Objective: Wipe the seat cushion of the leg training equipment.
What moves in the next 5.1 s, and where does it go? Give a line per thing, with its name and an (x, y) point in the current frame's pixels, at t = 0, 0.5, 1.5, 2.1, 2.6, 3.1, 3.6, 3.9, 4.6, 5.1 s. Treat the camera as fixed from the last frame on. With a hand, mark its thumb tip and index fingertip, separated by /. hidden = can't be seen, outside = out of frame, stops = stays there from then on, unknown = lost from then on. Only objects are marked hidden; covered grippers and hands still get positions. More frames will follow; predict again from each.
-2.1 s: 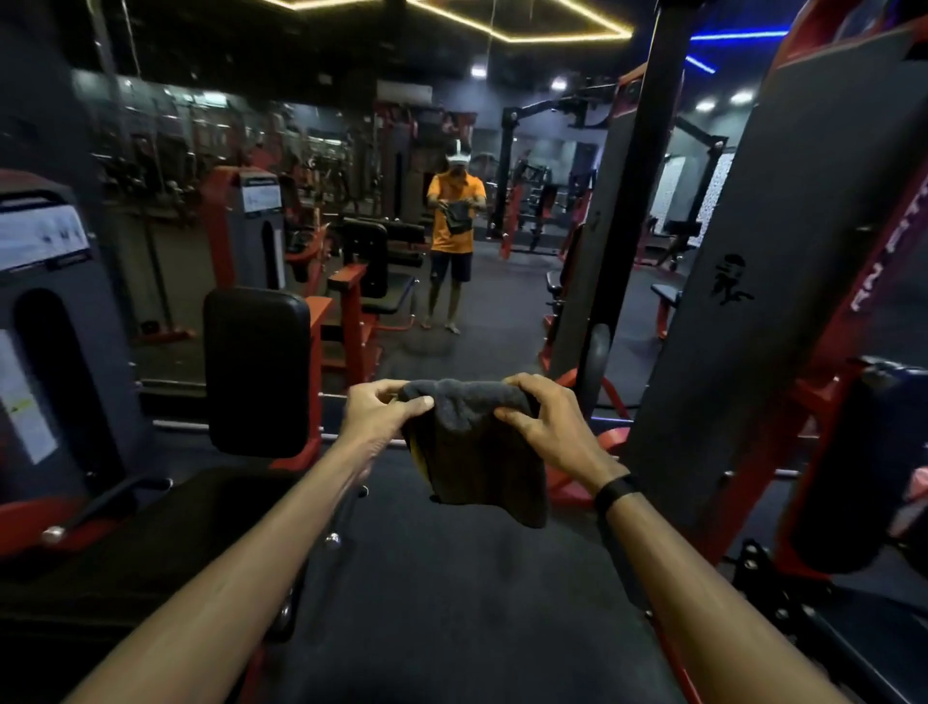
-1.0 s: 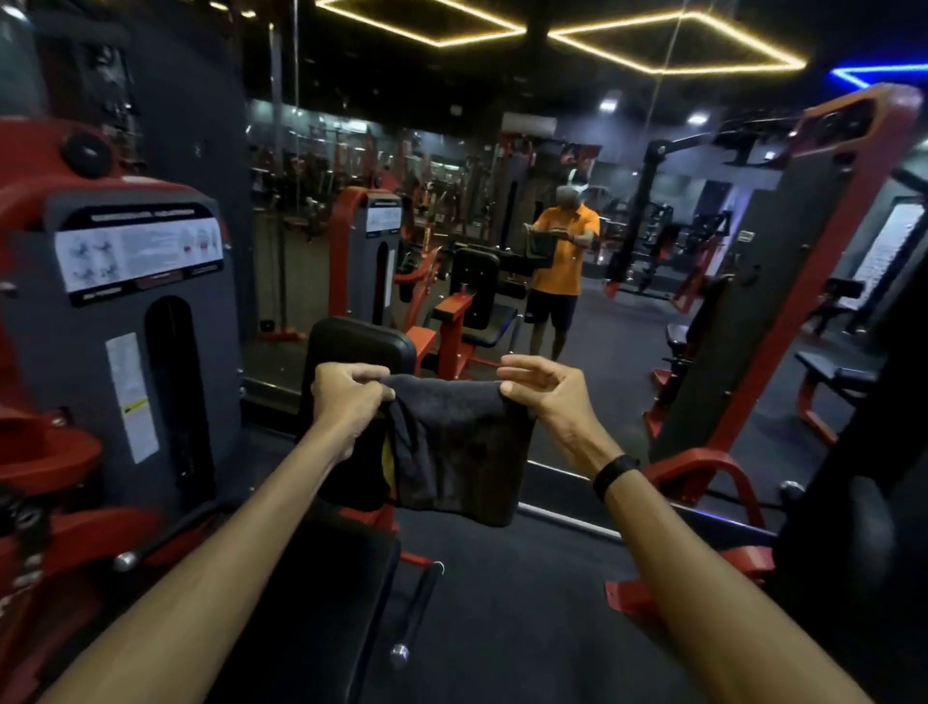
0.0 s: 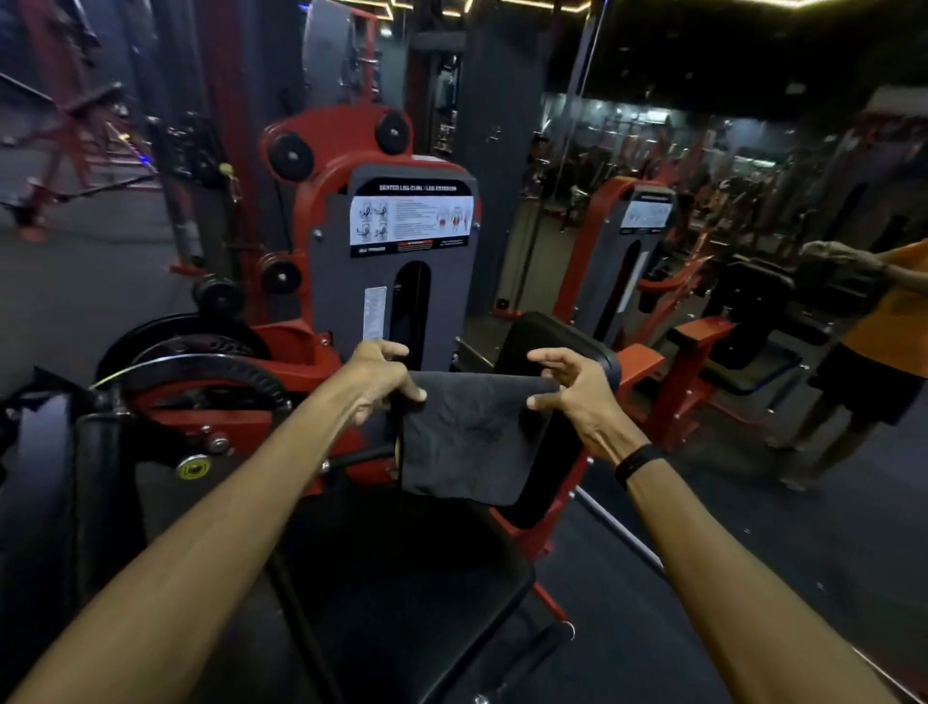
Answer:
dark grey cloth with yellow-green underside: (470, 435) (420, 443) (336, 395) (335, 424) (359, 518) (354, 570) stops
left hand: (419, 401)/(412, 357) (370, 386)/(367, 366) (285, 351)/(284, 333) (279, 405)/(294, 390) (297, 499)/(306, 485) (281, 502)/(254, 479) (306, 503)/(278, 491) (308, 502)/(285, 492) (320, 497)/(300, 490) (339, 511)/(319, 508)
right hand: (528, 409)/(531, 360) (501, 380)/(477, 371) (394, 343)/(386, 331) (389, 381)/(383, 367) (411, 452)/(403, 441) (371, 470)/(361, 449) (342, 477)/(334, 460) (345, 476)/(335, 459) (349, 473)/(341, 455) (367, 485)/(357, 469)

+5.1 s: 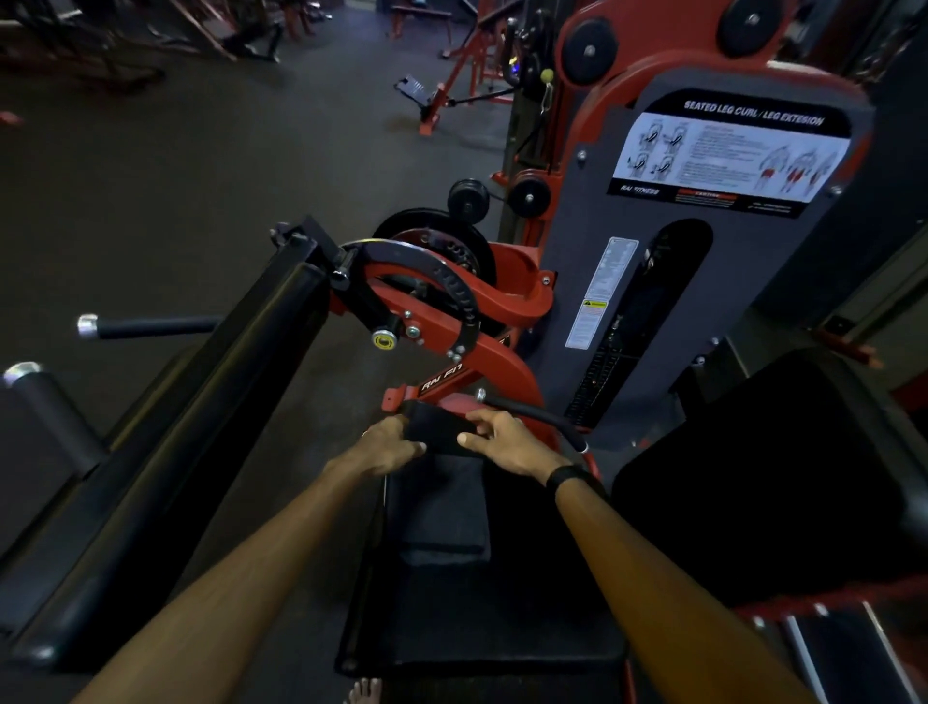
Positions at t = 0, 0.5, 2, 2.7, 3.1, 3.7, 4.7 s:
dark grey cloth with yellow-green underside: (438, 507) (438, 507) (419, 450) (390, 480) (398, 507) (406, 441) (405, 628)
left hand: (422, 447)/(415, 432) (379, 508)/(366, 494) (347, 563)/(329, 589) (345, 560)/(322, 586) (343, 560)/(322, 586) (346, 556)/(318, 581) (332, 648)/(293, 650)
right hand: (459, 440)/(467, 418) (424, 499)/(432, 477) (390, 461)/(388, 436) (359, 520)/(365, 504) (367, 515)/(376, 506) (371, 451)/(392, 439) (403, 701)/(353, 659)

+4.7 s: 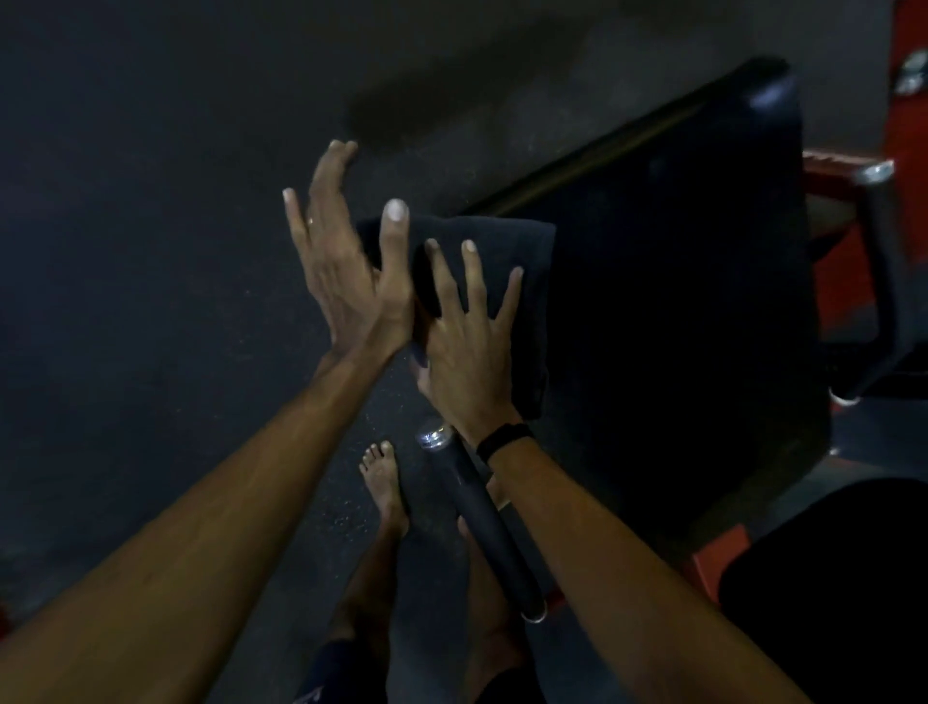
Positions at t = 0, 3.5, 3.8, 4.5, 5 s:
dark grey cloth with yellow-green underside: (478, 305) hidden (766, 454) (802, 442) (803, 424)
left hand: (389, 201)/(350, 156) (647, 250)/(656, 188) (643, 251)/(650, 189) stops

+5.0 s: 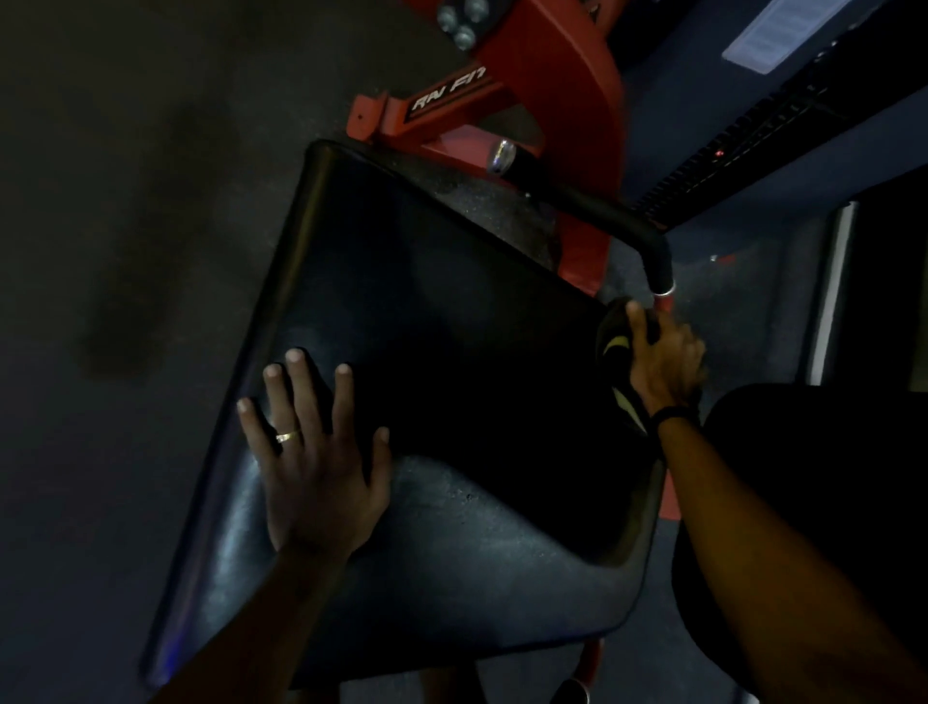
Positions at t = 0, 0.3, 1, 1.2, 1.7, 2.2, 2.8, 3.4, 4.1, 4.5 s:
dark grey cloth with yellow-green underside: (645, 370) (623, 348) (387, 204) (397, 216) (485, 268) (479, 266) (616, 482) (621, 480) (550, 424) (596, 497)
right hand: (634, 306)/(653, 324) (600, 273)/(613, 289) (326, 170)/(368, 137) (343, 198)/(381, 165) (462, 253)/(496, 230) (436, 238)/(490, 222) (603, 425)/(627, 430) (636, 421)/(657, 428) (545, 382)/(562, 381) (614, 435)/(625, 446)

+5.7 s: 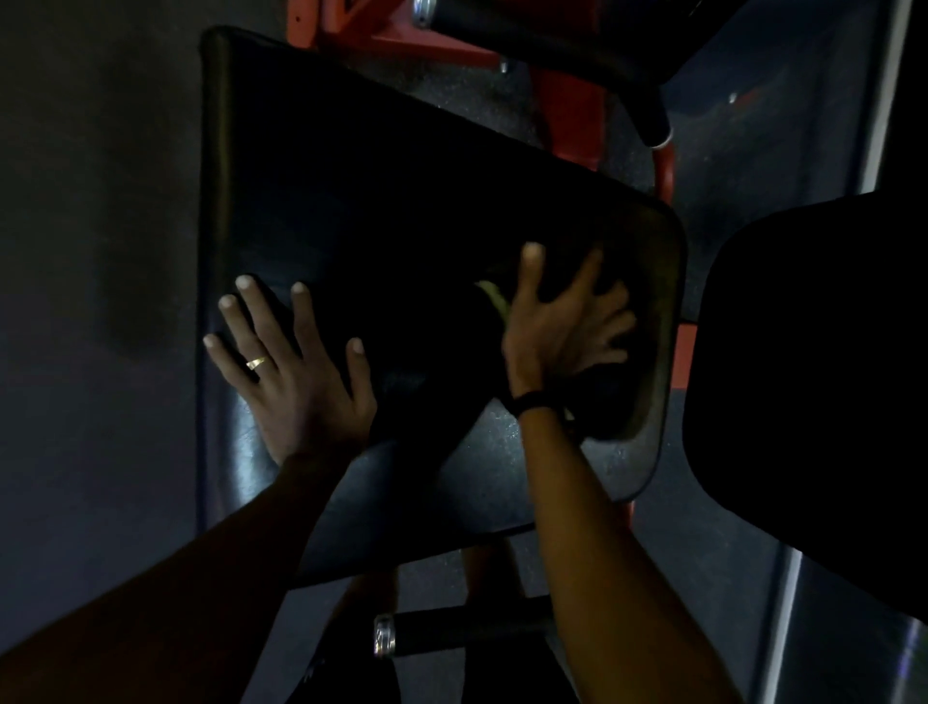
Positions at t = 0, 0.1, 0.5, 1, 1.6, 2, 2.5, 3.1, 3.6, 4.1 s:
dark grey cloth with yellow-green underside: (566, 334) (499, 338) (589, 316) (603, 380) (598, 403) (466, 341) (480, 227) (513, 205) (485, 223) (491, 227)
right hand: (534, 255)/(591, 256) (455, 307)/(520, 274) (554, 243)/(614, 247) (584, 315)/(635, 324) (572, 351)/(615, 343) (435, 333)/(464, 291) (444, 201)/(483, 168) (481, 170)/(518, 139) (456, 197)/(497, 168) (460, 199)/(499, 173)

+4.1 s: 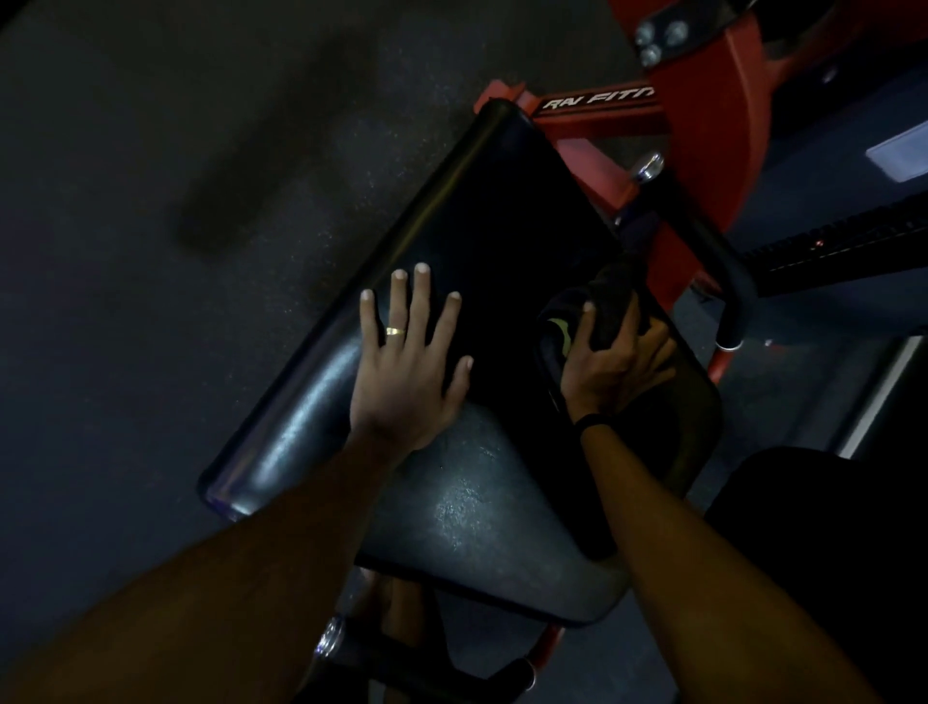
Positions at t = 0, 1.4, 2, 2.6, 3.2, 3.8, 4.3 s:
dark grey cloth with yellow-green underside: (602, 337) (610, 335) (590, 364) (583, 321) (553, 309) (502, 338) (513, 389)
left hand: (464, 353)/(444, 292) (232, 425)/(241, 437) (246, 429)/(244, 441) (250, 431)/(249, 443) (242, 431)/(252, 447) (144, 495)/(215, 436) (75, 493)/(90, 445)
right hand: (595, 305)/(628, 303) (594, 323)/(622, 307) (566, 346)/(594, 325) (541, 302)/(579, 286) (527, 284)/(559, 271) (479, 322)/(523, 299) (496, 374)/(535, 348)

